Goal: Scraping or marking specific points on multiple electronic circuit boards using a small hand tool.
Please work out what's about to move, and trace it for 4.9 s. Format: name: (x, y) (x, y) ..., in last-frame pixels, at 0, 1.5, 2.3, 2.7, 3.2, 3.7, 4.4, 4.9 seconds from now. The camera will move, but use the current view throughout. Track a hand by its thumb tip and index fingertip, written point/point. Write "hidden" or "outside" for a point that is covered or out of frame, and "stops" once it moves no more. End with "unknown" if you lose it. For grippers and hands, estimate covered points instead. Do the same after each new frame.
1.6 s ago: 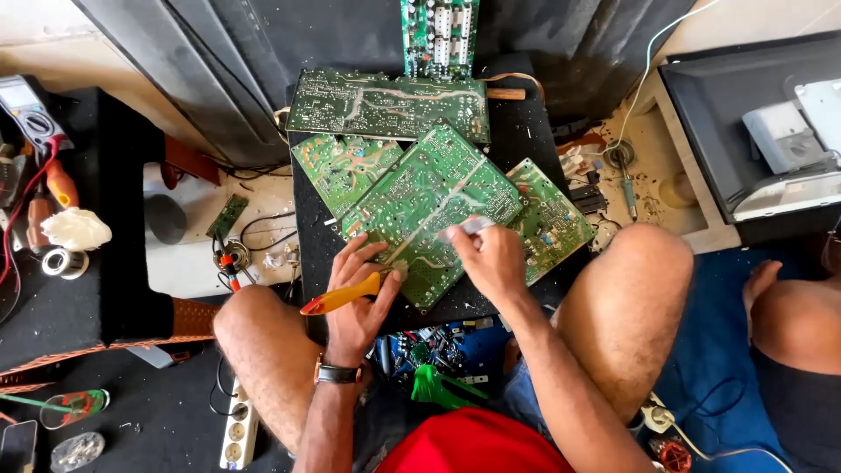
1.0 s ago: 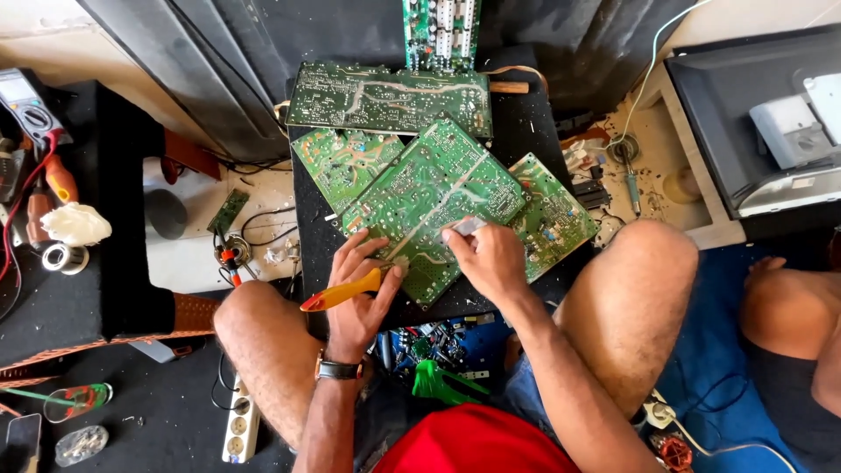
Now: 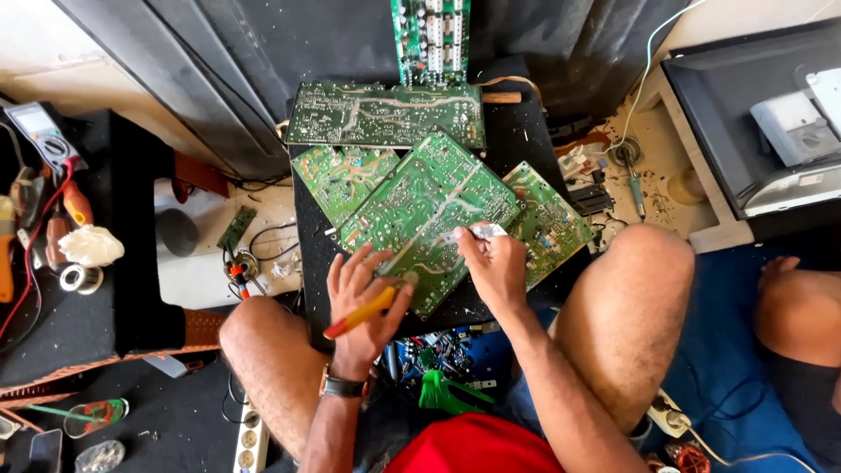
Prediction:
yellow-handled brush with red tip: (369, 309) (430, 333) (412, 350) (353, 265) (361, 299) (343, 274) (345, 270) (343, 278)
small silver scraper blade: (484, 231) (485, 231) (482, 230) (483, 233) (474, 229) (469, 235) stops
left hand: (414, 286)/(404, 286) (454, 295)/(442, 282) (441, 325)/(435, 301) (379, 244)/(370, 232) (391, 277)/(384, 256) (373, 256)/(364, 240) stops
right hand: (459, 232)/(458, 241) (462, 229)/(465, 241) (461, 229)/(470, 254) (458, 233)/(467, 228) (455, 229)/(455, 240) stops

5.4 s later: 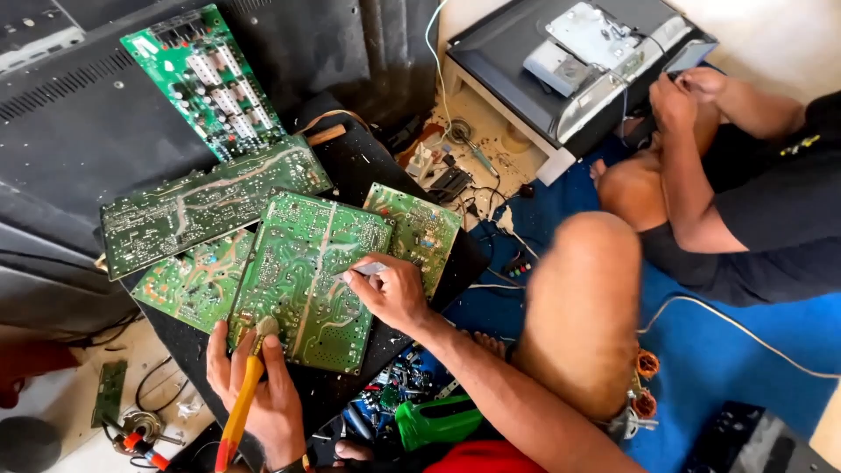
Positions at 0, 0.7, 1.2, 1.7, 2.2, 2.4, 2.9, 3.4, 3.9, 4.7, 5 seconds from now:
yellow-handled brush with red tip: (246, 393) (252, 395) (251, 396) (249, 393) (231, 404) (229, 408) (234, 405) stops
small silver scraper blade: (365, 271) (372, 268) (375, 272) (372, 276) (364, 273) (364, 269) (389, 276) (389, 299) (391, 305) stops
left hand: (273, 339)/(257, 331) (281, 334)/(266, 330) (273, 334)/(261, 331) (270, 335)/(260, 331) (260, 346)/(254, 339) (257, 350)/(253, 342) (261, 350)/(259, 342) (263, 348)/(258, 343) (264, 344)/(260, 338) (263, 347)/(260, 341) (261, 351)/(258, 344)
right hand: (348, 276)/(350, 275) (352, 274)/(354, 275) (349, 281)/(350, 284) (349, 287)/(350, 290) (339, 285)/(341, 290) (343, 279)/(345, 283) (364, 287)/(362, 291) (367, 309)/(371, 310) (365, 311)/(367, 311) stops

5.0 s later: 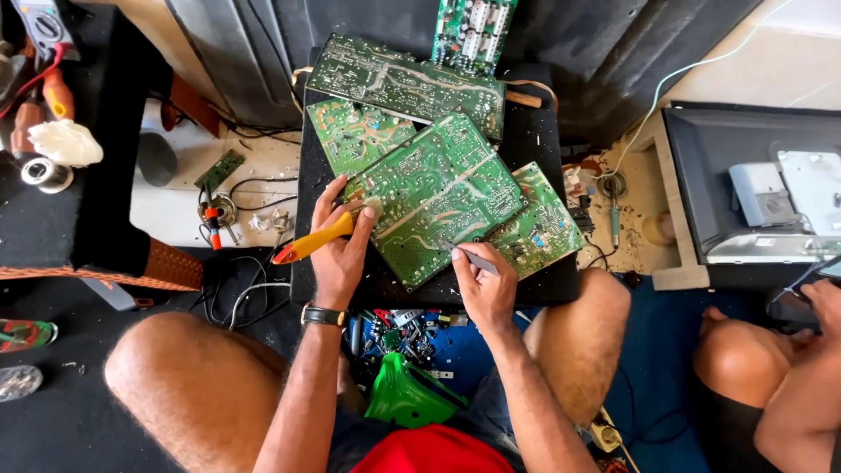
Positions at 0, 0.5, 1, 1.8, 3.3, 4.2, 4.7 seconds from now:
yellow-handled brush with red tip: (326, 234) (328, 237) (334, 254) stops
small silver scraper blade: (477, 260) (475, 261) (475, 263) (471, 264) (479, 193) (469, 191) (481, 189)
right hand: (454, 249)/(454, 251) (455, 251)/(456, 254) (456, 249)/(456, 252) (451, 252)/(451, 257) (457, 191)/(460, 201) (447, 195)/(455, 216) (461, 189)/(461, 209)

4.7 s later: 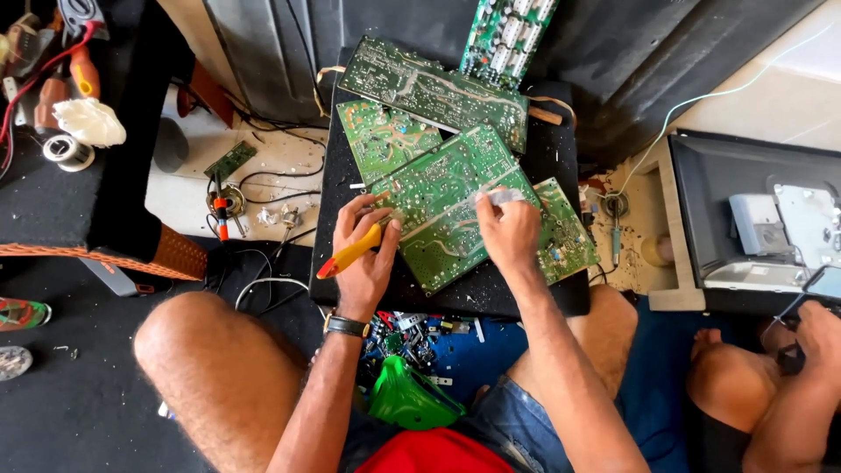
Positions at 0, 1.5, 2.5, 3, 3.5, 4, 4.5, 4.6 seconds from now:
yellow-handled brush with red tip: (357, 247) (356, 254) (468, 184) (461, 197) (457, 262) (463, 213) (436, 119) (435, 123)
left hand: (400, 222)/(394, 212) (400, 226)/(397, 215) (490, 179)/(479, 175) (480, 191)/(470, 191) (487, 257)/(473, 248) (487, 209)/(470, 209) (455, 129)/(439, 127) (451, 133)/(440, 127)
right hand: (482, 196)/(481, 215) (494, 191)/(494, 198) (492, 194)/(499, 196) (492, 197)/(495, 201) stops

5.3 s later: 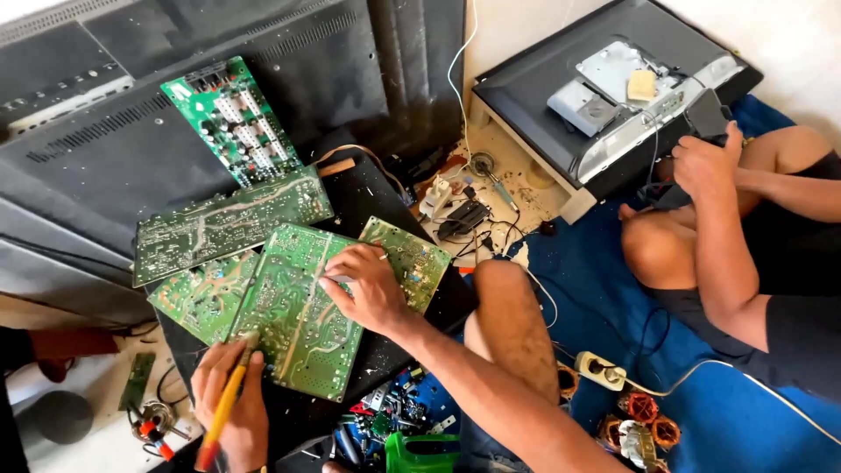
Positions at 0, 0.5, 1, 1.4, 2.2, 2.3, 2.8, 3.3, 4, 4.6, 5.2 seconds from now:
yellow-handled brush with red tip: (229, 398) (216, 406) (218, 398) (212, 403) stops
small silver scraper blade: (339, 279) (355, 270) (359, 288) (357, 293) (352, 289) (351, 289) (351, 287) (345, 284) (339, 266) (336, 272) (333, 276)
left hand: (261, 358)/(244, 345) (250, 367)/(238, 354) (248, 354)/(237, 345) (245, 359)/(230, 356) stops
right hand: (320, 281)/(326, 281) (331, 275)/(330, 279) (337, 291)/(325, 275) (335, 305)/(334, 266) (337, 301)/(334, 263) (336, 302)/(336, 264) (341, 299)/(347, 281) (334, 299)/(338, 293) (316, 284)/(329, 284) (316, 292)/(329, 288) (307, 296)/(330, 294)

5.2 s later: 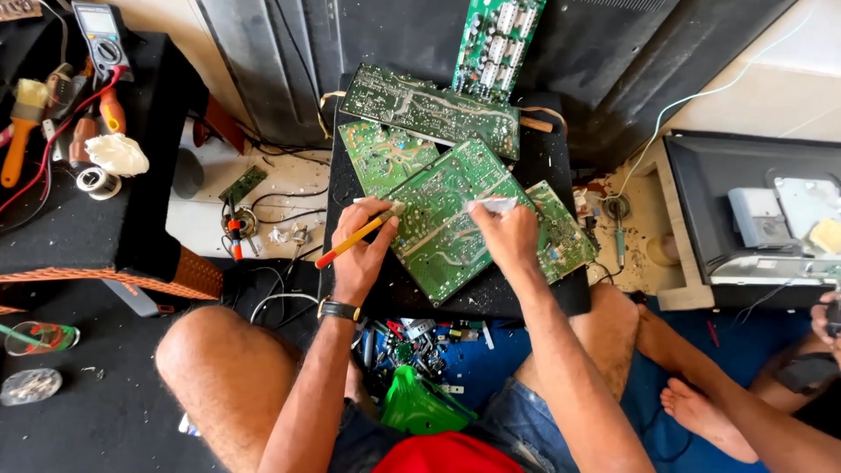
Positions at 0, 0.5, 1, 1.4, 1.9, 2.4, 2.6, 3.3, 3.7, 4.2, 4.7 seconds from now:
small silver scraper blade: (494, 205) (510, 206) (505, 215) (504, 226) (500, 224) (497, 218) (500, 218) (512, 214) (510, 203) (498, 209) (492, 213)
right hand: (466, 206)/(476, 217) (482, 206)/(485, 217) (488, 209)/(483, 213) (487, 213)/(482, 218) (485, 212)/(479, 219) (481, 209)/(476, 213) (485, 210)/(480, 212) (488, 204)/(485, 209) (490, 200)/(487, 198) (478, 202)/(476, 204) (466, 205)/(468, 217)

